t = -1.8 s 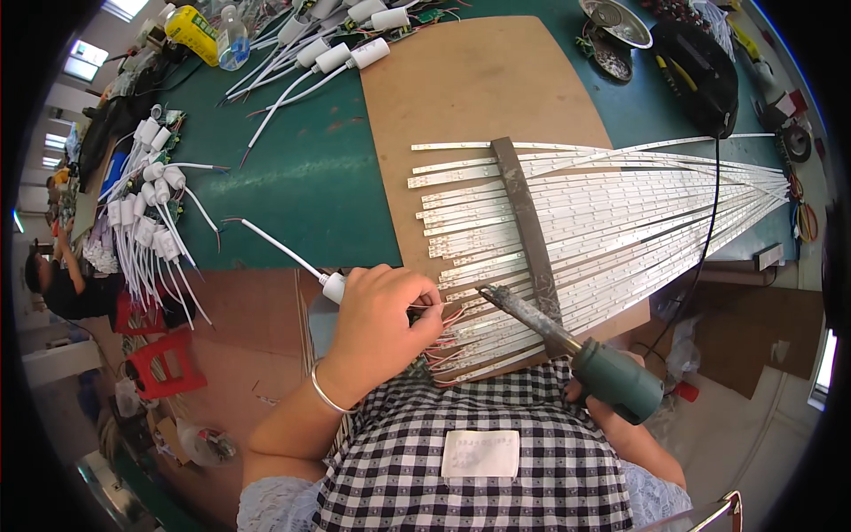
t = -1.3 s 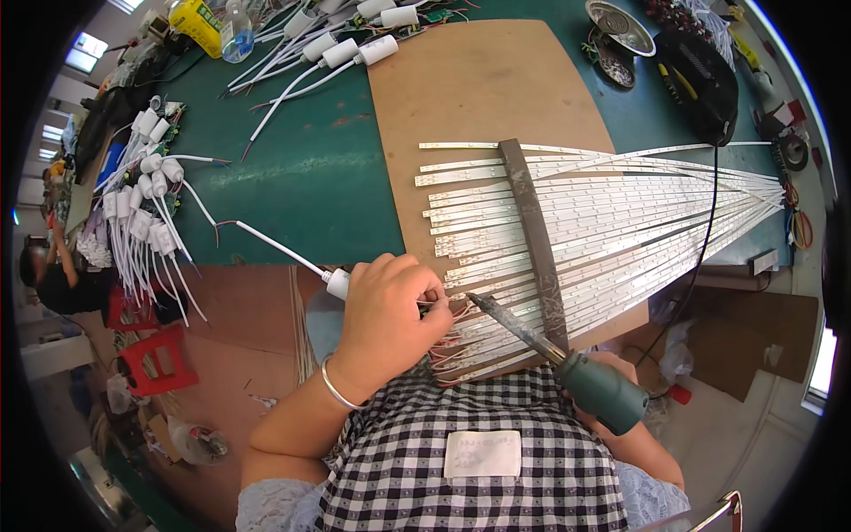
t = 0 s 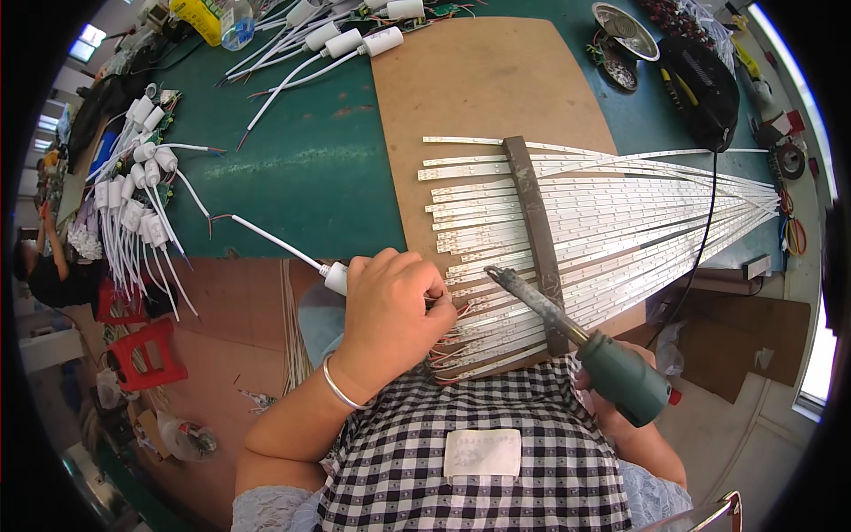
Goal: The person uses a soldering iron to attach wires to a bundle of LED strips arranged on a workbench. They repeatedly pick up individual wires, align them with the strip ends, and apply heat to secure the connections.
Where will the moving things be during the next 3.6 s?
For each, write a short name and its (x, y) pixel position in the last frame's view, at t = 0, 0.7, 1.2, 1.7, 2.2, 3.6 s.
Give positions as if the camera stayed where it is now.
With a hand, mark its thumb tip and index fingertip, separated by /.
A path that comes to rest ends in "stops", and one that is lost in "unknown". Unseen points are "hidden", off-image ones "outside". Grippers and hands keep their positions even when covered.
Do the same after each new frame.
green soldering gun: (606, 366) (580, 370) (651, 282) (533, 219) (523, 234) (564, 250)
right hand: (580, 393)/(582, 364) (564, 396)/(579, 358) (654, 329)/(589, 306) (523, 300)/(472, 281) (511, 320)/(477, 280) (545, 323)/(513, 289)

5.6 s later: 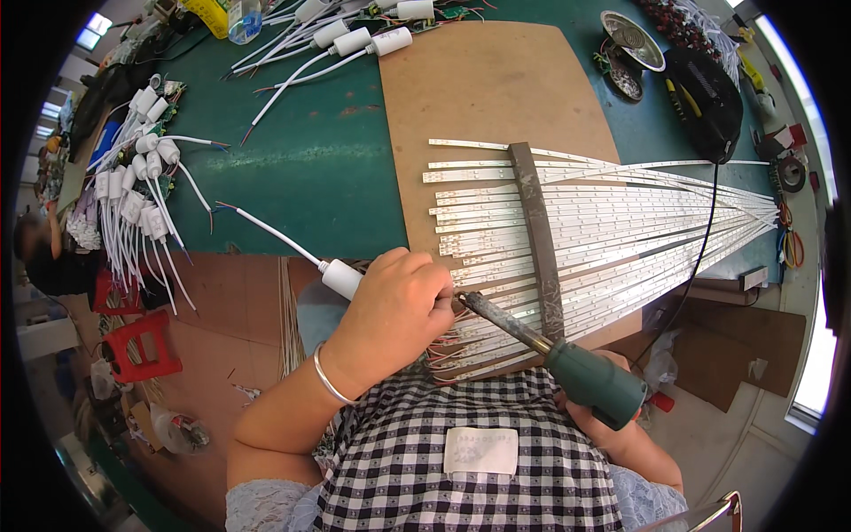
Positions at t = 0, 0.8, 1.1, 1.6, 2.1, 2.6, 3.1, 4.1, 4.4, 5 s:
green soldering gun: (577, 371) (578, 370) (594, 365) (732, 236) (728, 88) (732, 225) (734, 245) (714, 266) (602, 231) (542, 226)
white LED driver with cable and wires: (391, 41) (391, 41) (391, 41) (391, 41) (391, 41) (391, 41) (392, 36) (308, 151) (355, 234) (382, 266)
left hand: (437, 304)/(437, 299) (438, 305)/(438, 299) (436, 306)/(436, 301) (432, 301)/(430, 299) (431, 300)/(427, 300) (438, 296)/(436, 296) (383, 80)/(381, 54) (398, 147)/(397, 136) (439, 246)/(434, 240) (460, 307)/(460, 295)
right hand: (557, 407)/(555, 378) (559, 405)/(555, 379) (570, 403)/(573, 355) (712, 264)/(697, 231) (709, 99)/(707, 94) (713, 251)/(702, 224) (714, 277)/(707, 243) (667, 309)/(678, 260) (524, 307)/(541, 271) (485, 304)/(488, 289)

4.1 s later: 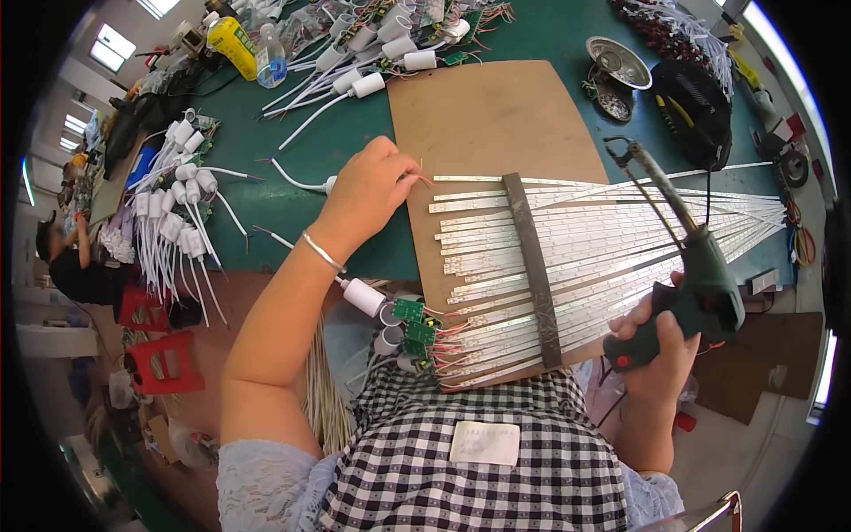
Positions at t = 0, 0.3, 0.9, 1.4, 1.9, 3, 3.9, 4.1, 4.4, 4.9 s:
green soldering gun: (703, 269) (590, 246) (534, 246) (581, 277) (591, 297) (562, 392) (547, 391) (544, 391) (555, 393) (548, 392)
white LED driver with cable and wires: (335, 186) (371, 251) (393, 278) (372, 270) (359, 254) (364, 258) (369, 266) stops
left hand: (412, 183)/(411, 173) (443, 264)/(440, 260) (464, 318)/(463, 307) (442, 321)/(443, 318) (431, 307)/(441, 300) (431, 311)/(436, 305) stops
right hand: (658, 314)/(669, 268) (520, 317)/(536, 286) (486, 316)/(489, 303) (530, 349)/(539, 290) (537, 375)/(545, 308) (557, 383)/(541, 384) (531, 410)/(536, 376) (532, 409)/(534, 373) (538, 421)/(543, 371) (536, 397)/(534, 375)

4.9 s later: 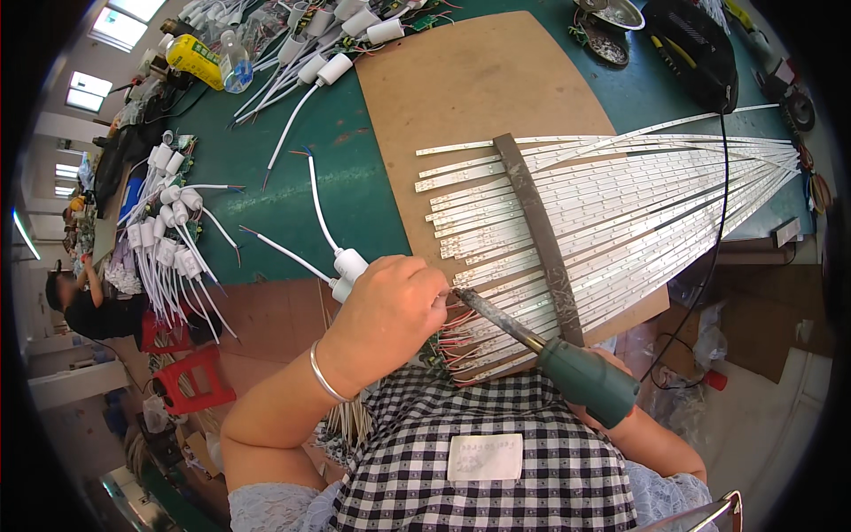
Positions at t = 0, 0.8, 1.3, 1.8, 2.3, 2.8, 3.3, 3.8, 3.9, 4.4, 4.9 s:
green soldering gun: (572, 370) (575, 369) (577, 370) (591, 372) (647, 294) (575, 216) (519, 227) (542, 229) (582, 244) (615, 355) (585, 369)
right hand: (560, 378)/(557, 351) (559, 408)/(566, 352) (555, 381)/(561, 341) (571, 387)/(566, 356) (621, 360)/(579, 308) (572, 288)/(515, 283) (520, 319)/(469, 300) (536, 317)/(484, 298) (569, 335)/(508, 306) (595, 383)/(581, 353) (593, 355)/(569, 356)

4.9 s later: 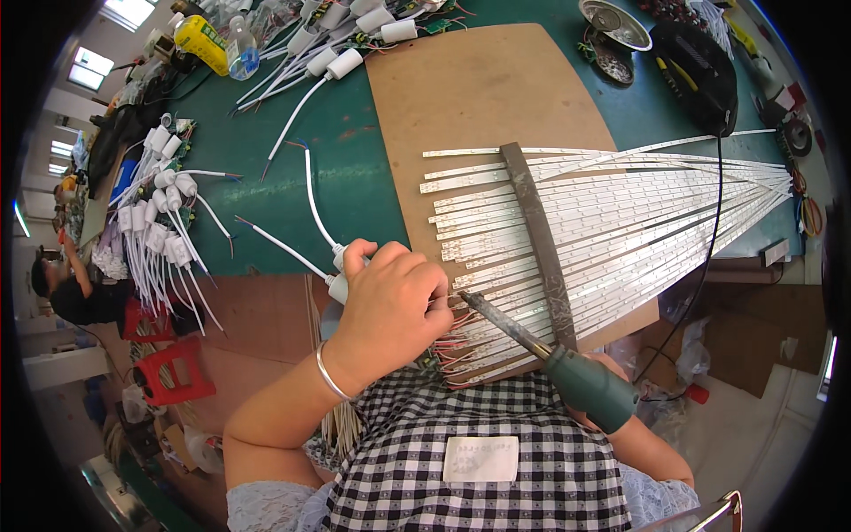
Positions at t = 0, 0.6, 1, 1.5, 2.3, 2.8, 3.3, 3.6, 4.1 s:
green soldering gun: (574, 376) (601, 378) (614, 367) (640, 353) (658, 346) (665, 328) (676, 325) (674, 315) (679, 322)
white LED driver with cable and wires: (344, 258) (345, 258) (345, 258) (344, 257) (361, 274) (354, 305) stops
white LED driver with cable and wires: (344, 63) (344, 63) (344, 63) (344, 63) (344, 63) (344, 63) (341, 105) (293, 187) (287, 198)
left hand: (430, 300)/(430, 302) (431, 302)/(432, 301) (430, 300)/(431, 301) (427, 300)/(430, 302) (395, 276)/(371, 251) (358, 272)/(340, 257) (291, 155)/(288, 152) (251, 212)/(253, 192) (366, 162)/(350, 158)
right hand: (583, 363)/(558, 363) (590, 373)/(573, 371) (592, 391)/(585, 354) (617, 386)/(602, 331) (630, 381)/(620, 325) (637, 358)/(629, 310) (647, 355)/(638, 311) (645, 352)/(631, 307) (651, 359)/(635, 314)

